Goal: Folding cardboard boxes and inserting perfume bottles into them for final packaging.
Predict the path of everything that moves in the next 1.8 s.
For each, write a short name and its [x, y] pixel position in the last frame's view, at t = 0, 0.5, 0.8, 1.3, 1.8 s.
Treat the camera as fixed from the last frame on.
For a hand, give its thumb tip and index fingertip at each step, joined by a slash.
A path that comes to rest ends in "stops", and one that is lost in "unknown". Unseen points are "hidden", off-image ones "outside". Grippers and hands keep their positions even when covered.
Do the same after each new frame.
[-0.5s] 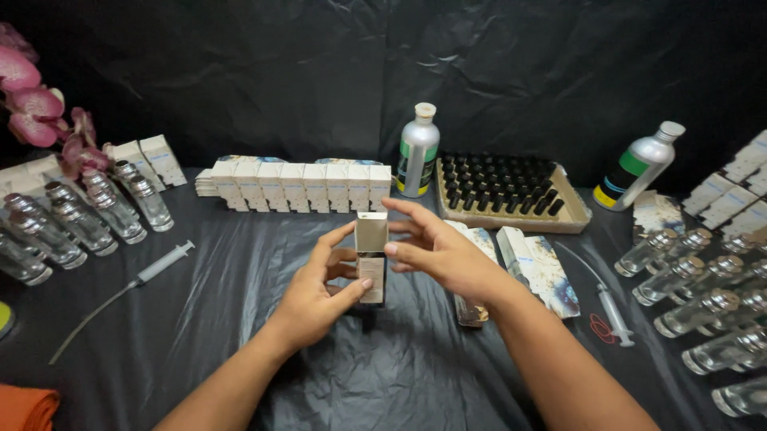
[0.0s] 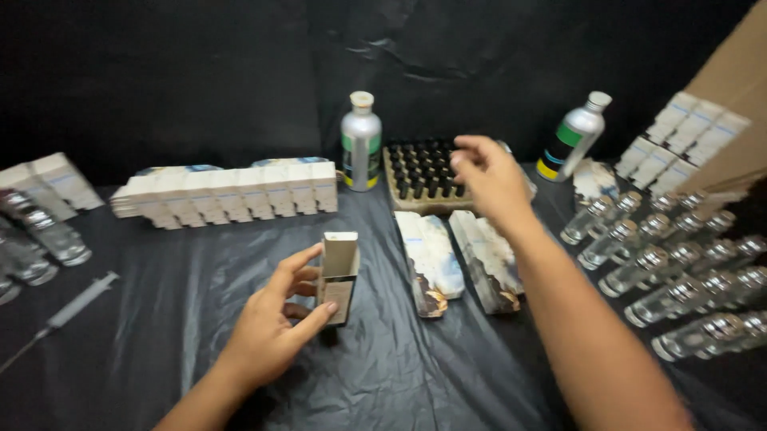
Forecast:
small open cardboard perfume box: [338, 281] [332, 275] [334, 275] [326, 265] [313, 286]
small glass perfume bottle with black cap: hidden hidden [497, 149] [462, 96] [299, 253]
left hand: [332, 307]/[321, 247] [326, 305]/[314, 242] [326, 305]/[316, 245] [323, 291]/[306, 233] [312, 297]/[300, 251]
right hand: [458, 158]/[456, 142] [502, 143]/[493, 135] [495, 147]/[492, 141] [473, 72]/[470, 63] [306, 227]/[293, 211]

